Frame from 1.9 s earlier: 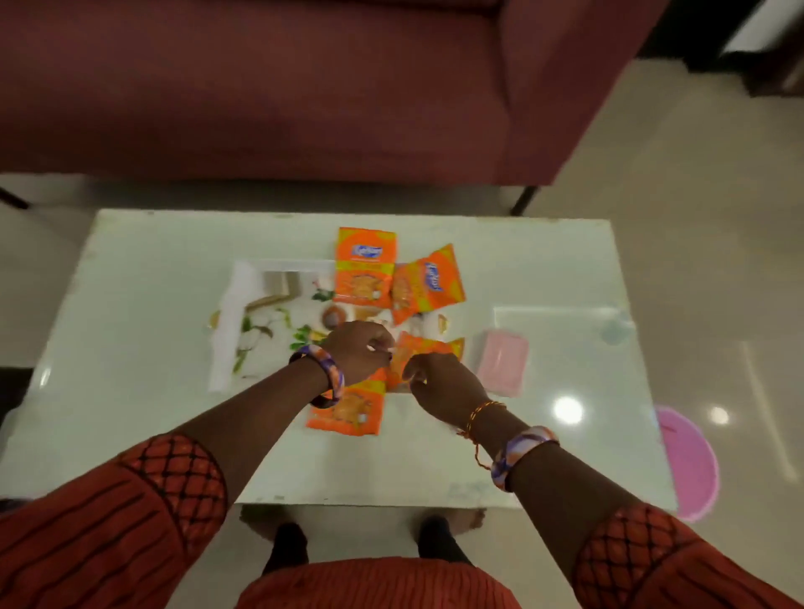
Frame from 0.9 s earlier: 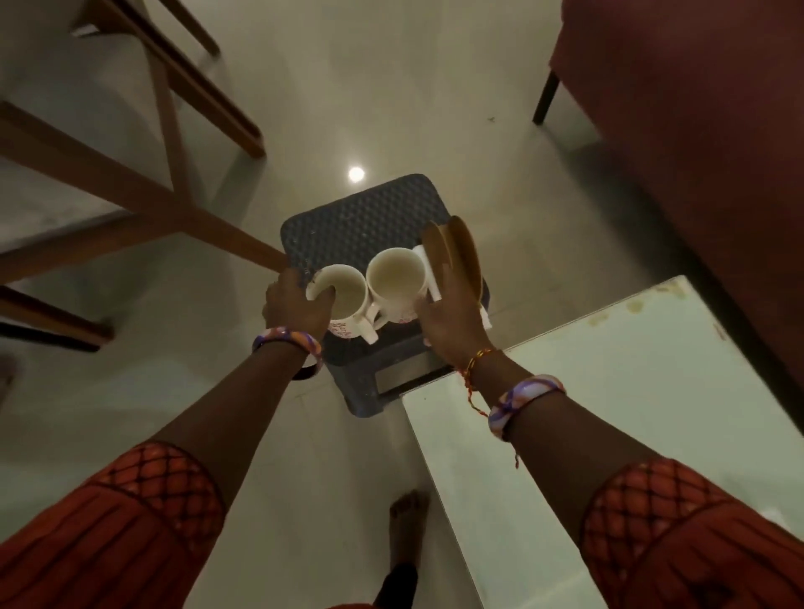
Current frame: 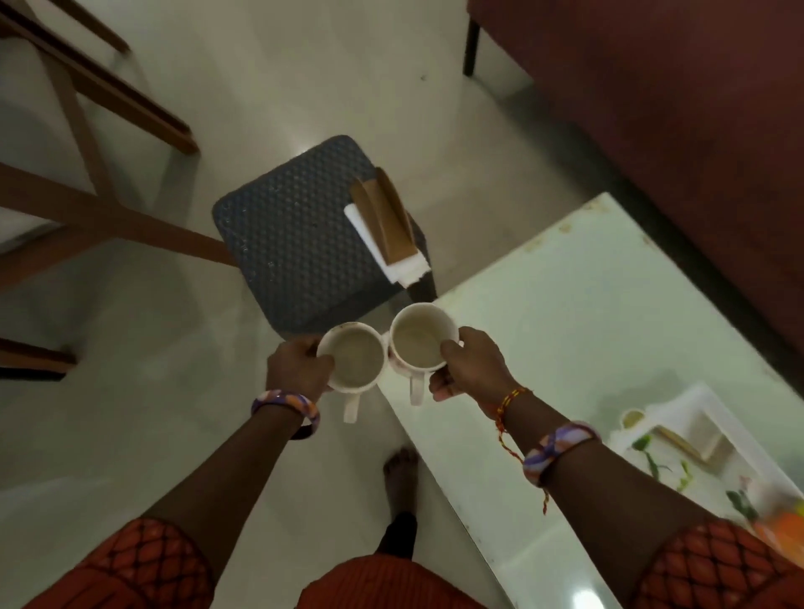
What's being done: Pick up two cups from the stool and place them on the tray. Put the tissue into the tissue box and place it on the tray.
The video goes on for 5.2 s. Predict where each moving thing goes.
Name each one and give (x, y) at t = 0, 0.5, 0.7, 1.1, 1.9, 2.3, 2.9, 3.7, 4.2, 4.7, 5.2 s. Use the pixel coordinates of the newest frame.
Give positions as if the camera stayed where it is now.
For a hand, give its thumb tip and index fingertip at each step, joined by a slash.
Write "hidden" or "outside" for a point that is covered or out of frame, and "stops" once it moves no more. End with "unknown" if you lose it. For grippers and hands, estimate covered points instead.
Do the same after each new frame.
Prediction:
white floral mug with marked rim: (352, 360) (633, 415) (720, 439) (720, 436) (712, 426) stops
white floral mug: (422, 339) (734, 464) outside outside (794, 506) stops
brown tissue holder: (383, 217) (383, 217) (383, 217) (383, 217) (383, 217) (383, 217) (383, 217) (338, 247) (335, 270) (337, 271) (330, 256)
folded white tissue: (387, 255) (387, 255) (387, 255) (387, 255) (387, 255) (387, 255) (387, 255) (387, 255) (387, 241) (380, 227) (318, 251)
left hand: (330, 363)/(336, 343) (610, 402)/(606, 378) (704, 429)/(698, 407) (722, 429)/(708, 417) (727, 425)/(713, 410) (639, 467)/(637, 465) (371, 305)/(377, 306) (316, 221)/(317, 230) (321, 256)/(314, 254) (292, 254)/(311, 264) (275, 250)/(316, 256)
right hand: (444, 346)/(438, 347) (734, 488)/(720, 476) outside/(799, 528) outside/(796, 515) outside/(787, 518) (695, 541)/(695, 529) (424, 310)/(435, 300) (332, 251)/(348, 229) (393, 245)/(428, 244) (386, 233)/(391, 230) (332, 275)/(338, 260)

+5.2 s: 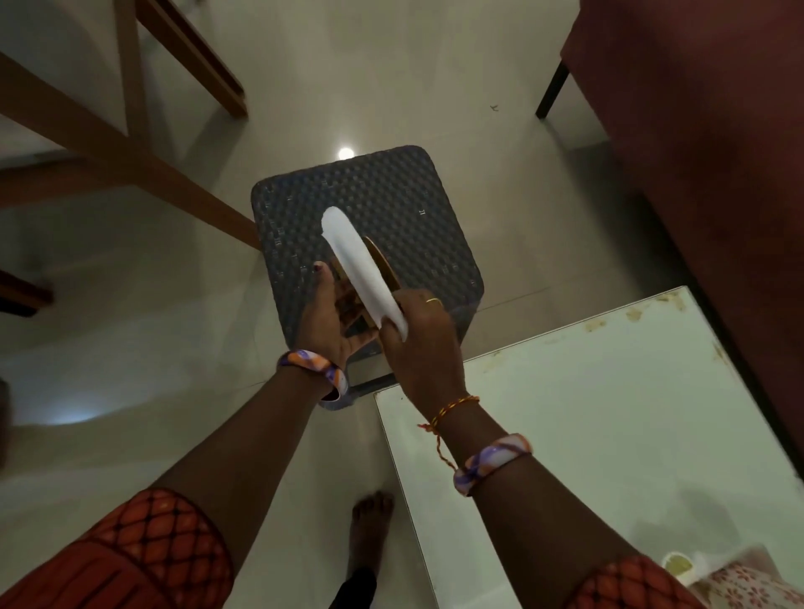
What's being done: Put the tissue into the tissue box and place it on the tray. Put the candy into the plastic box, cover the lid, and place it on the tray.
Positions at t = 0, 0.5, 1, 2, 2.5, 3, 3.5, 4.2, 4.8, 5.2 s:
brown tissue holder: (373, 279) (363, 278) (369, 286) (369, 313) (516, 552) outside outside outside outside outside
folded white tissue: (362, 270) (370, 274) (381, 276) (375, 307) (519, 543) outside outside outside outside outside
left hand: (321, 263)/(362, 278) (310, 268)/(362, 285) (318, 288)/(348, 305) (379, 341)/(350, 298) (505, 588)/(528, 524) outside outside outside outside outside
right hand: (381, 311)/(390, 293) (372, 308)/(386, 280) (399, 303)/(451, 275) (376, 347)/(399, 314) outside/(554, 557) outside outside outside outside outside

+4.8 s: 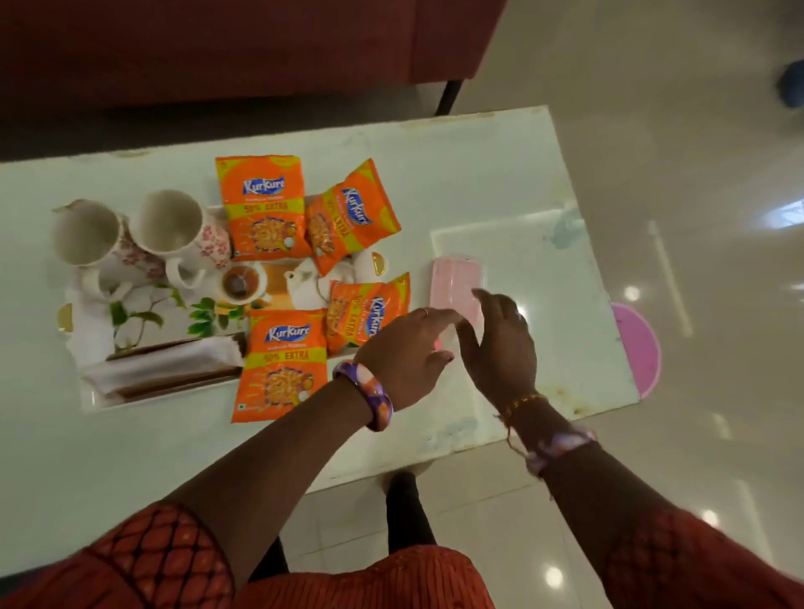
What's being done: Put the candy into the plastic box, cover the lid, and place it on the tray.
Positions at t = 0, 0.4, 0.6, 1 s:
clear plastic box: (456, 291) (460, 294) (495, 273) (400, 274)
pink plastic lid: (456, 286) (459, 287) (494, 252) (410, 252)
left hand: (450, 345)/(458, 307) (425, 277)/(432, 268) (455, 258)/(429, 256) (341, 191)/(379, 209)
right hand: (459, 319)/(477, 290) (446, 287)/(497, 258) (485, 274)/(500, 265) (428, 298)/(445, 284)

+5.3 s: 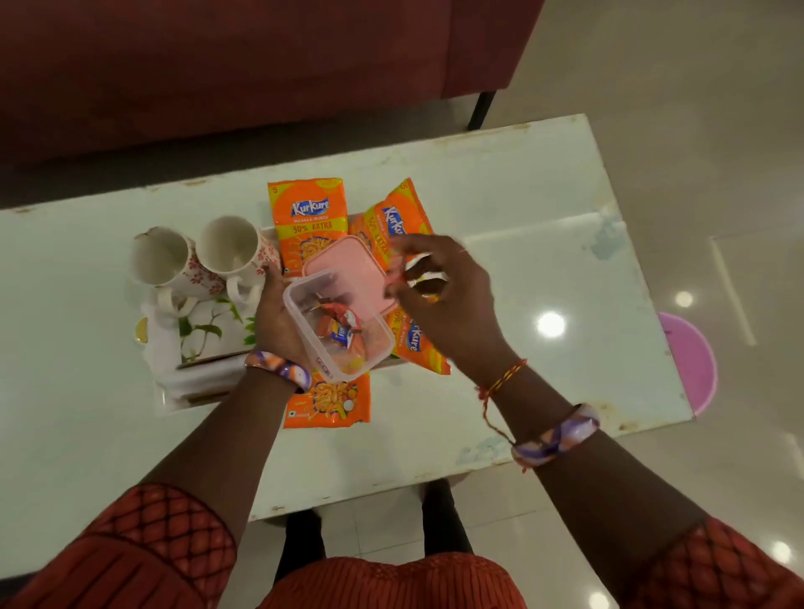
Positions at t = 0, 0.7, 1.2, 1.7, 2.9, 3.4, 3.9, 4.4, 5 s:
clear plastic box: (337, 326) (282, 367) (265, 355) (287, 375) (315, 397) (303, 331) (312, 311) (320, 294) (320, 294)
pink plastic lid: (352, 274) (298, 309) (293, 327) (287, 346) (312, 395) (299, 327) (309, 306) (317, 289) (317, 289)
gold and blue wrapped candy: (343, 339) (288, 375) hidden hidden hidden hidden hidden hidden hidden
pink-red wrapped candy: (335, 313) (258, 360) hidden hidden hidden hidden hidden hidden hidden
dark red wrapped candy: (350, 320) (286, 352) hidden hidden hidden hidden hidden hidden hidden
left hand: (271, 264)/(341, 279) (210, 312)/(281, 313) (163, 312)/(230, 312) (225, 337)/(275, 324) (254, 327)/(280, 369) (224, 287)/(259, 315) (217, 332)/(229, 329) (256, 358)/(263, 356) (350, 416)/(344, 381)
right hand: (401, 282)/(395, 243) (324, 320)/(300, 309) unknown

